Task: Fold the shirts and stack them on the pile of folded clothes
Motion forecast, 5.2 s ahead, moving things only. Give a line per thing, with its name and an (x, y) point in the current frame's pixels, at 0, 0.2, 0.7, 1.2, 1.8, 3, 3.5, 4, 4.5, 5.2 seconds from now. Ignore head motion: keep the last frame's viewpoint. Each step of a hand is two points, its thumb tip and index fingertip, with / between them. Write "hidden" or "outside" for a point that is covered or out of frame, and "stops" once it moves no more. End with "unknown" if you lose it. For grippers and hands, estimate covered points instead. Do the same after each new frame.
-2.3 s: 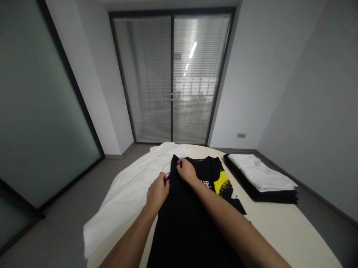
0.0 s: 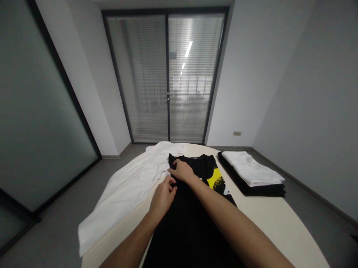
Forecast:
black T-shirt with yellow and white print: (187, 210) (188, 209) (197, 208) (199, 206) (196, 199) (204, 212) (209, 215) (213, 218) (212, 219) (214, 223)
left hand: (174, 188)/(175, 184) (176, 190)/(177, 188) (185, 195)/(189, 193) (187, 203)/(195, 195) (186, 202)/(190, 197) (193, 208)/(195, 212) (199, 222)/(211, 222) (209, 224)/(213, 226) (206, 233)/(208, 207) (204, 241)/(204, 235)
right hand: (169, 170)/(174, 165) (174, 170)/(176, 164) (187, 164)/(186, 166) (185, 162)/(186, 157) (179, 157)/(180, 157) (188, 179)/(192, 181) (199, 177)/(197, 173) (204, 182)/(198, 178) (205, 188)/(208, 175) (206, 197)/(198, 193)

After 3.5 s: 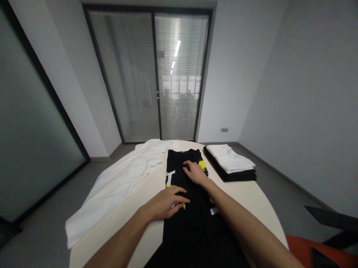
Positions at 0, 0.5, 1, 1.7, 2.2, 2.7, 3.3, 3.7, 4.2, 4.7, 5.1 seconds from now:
left hand: (181, 205)/(191, 203) (189, 206)/(193, 206) (188, 214)/(191, 192) (185, 220)/(185, 215) (184, 250)/(181, 237) outside/(216, 259) (186, 206)/(194, 198) (188, 200)/(192, 201) (191, 210)/(196, 196) (198, 219)/(207, 220) (208, 226)/(210, 227)
right hand: (184, 168)/(183, 165) (189, 172)/(183, 170) (190, 177)/(193, 166) (189, 184)/(183, 182) (188, 183)/(184, 182) (189, 183)/(184, 182) (190, 175)/(187, 168) (190, 172)/(188, 172) (194, 179)/(193, 171) (195, 178)/(188, 171) (193, 172)/(191, 170)

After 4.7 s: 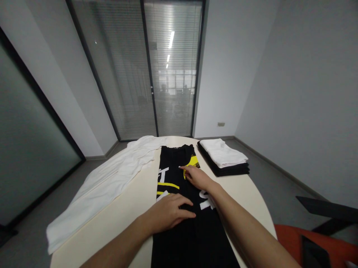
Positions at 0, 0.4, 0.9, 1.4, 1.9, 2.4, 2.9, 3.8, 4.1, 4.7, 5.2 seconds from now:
black T-shirt with yellow and white print: (187, 197) (187, 197) (187, 197) (187, 197) (186, 192) (184, 188) (184, 186) (185, 181) (183, 175) (185, 179) (182, 188)
left hand: (186, 216)/(196, 216) (197, 223)/(199, 224) (197, 237)/(198, 233) (197, 240)/(202, 232) (192, 238)/(201, 215) (189, 224)/(199, 214) (191, 221)/(200, 212) (190, 211)/(194, 203) (184, 199)/(189, 190) (186, 218)/(190, 193) (174, 210)/(180, 208)
right hand: (187, 174)/(180, 167) (184, 168)/(183, 165) (184, 170)/(180, 166) (184, 168)/(180, 164) (187, 162)/(184, 158) (181, 148)/(184, 147) (176, 143)/(181, 143) (177, 140)/(178, 140) (176, 136)/(179, 135) (182, 150)/(185, 146) (180, 177)/(180, 169)

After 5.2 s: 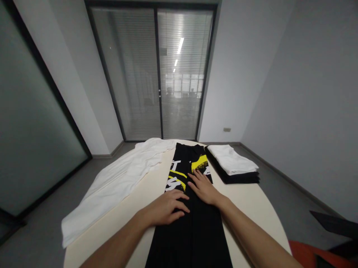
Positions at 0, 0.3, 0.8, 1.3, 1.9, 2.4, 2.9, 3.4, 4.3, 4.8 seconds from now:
black T-shirt with yellow and white print: (190, 194) (192, 197) (192, 196) (191, 197) (191, 197) (191, 198) (191, 191) (190, 188) (190, 185) (190, 204)
left hand: (183, 216)/(190, 214) (187, 226)/(194, 227) (197, 250)/(198, 249) outside/(198, 266) outside outside (187, 240)/(192, 238) (193, 215)/(191, 216) (178, 198)/(180, 194) (174, 267)/(178, 257)
right hand: (189, 182)/(188, 174) (192, 184)/(188, 177) (196, 181)/(192, 182) (195, 183)/(190, 183) (195, 190)/(191, 190) (194, 190)/(191, 190) (198, 228)/(200, 214) (194, 225)/(190, 212) (197, 188)/(196, 188) (199, 235)/(199, 228)

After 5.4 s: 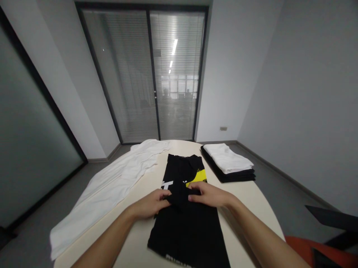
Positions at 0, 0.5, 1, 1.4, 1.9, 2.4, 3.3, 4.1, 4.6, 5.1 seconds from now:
black T-shirt with yellow and white print: (187, 205) (187, 203) (186, 202) (187, 202) (186, 197) (187, 192) (188, 214) (183, 215) (187, 216) (189, 219)
left hand: (176, 202)/(175, 205) (170, 196)/(171, 195) (165, 195)/(169, 193) (165, 191)/(170, 187) (165, 187)/(165, 179) (165, 189)/(167, 182) (172, 199)/(175, 187) (171, 201)/(174, 184) (172, 199)/(176, 182) (178, 216)/(181, 196)
right hand: (188, 198)/(189, 197) (188, 188)/(189, 186) (191, 185)/(187, 182) (189, 180)/(186, 179) (188, 189)/(189, 186) (186, 234)/(180, 228) (186, 183)/(184, 184) (169, 164)/(170, 166) (197, 167)/(192, 165) (198, 175)/(199, 177)

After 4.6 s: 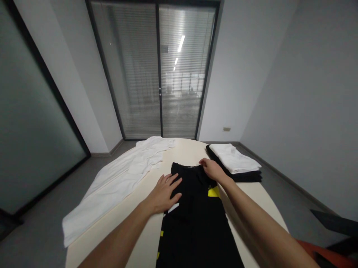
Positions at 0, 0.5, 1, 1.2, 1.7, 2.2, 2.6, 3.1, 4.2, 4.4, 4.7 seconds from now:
black T-shirt with yellow and white print: (194, 212) (197, 215) (197, 215) (197, 215) (198, 214) (196, 213) (194, 209) (195, 204) stops
left hand: (180, 195)/(183, 179) (188, 212)/(190, 193) (179, 202)/(184, 200) (177, 199)/(182, 197) (177, 184)/(180, 181) (175, 178)/(178, 178) (175, 180)/(178, 174) (175, 180)/(176, 170) (174, 180)/(174, 176) stops
right hand: (204, 165)/(199, 164) (205, 173)/(206, 175) (210, 207)/(210, 198) (213, 208)/(211, 199) (210, 189)/(212, 188) (209, 175)/(207, 174) (209, 174)/(208, 167) (210, 171)/(210, 166) (211, 173)/(213, 168) stops

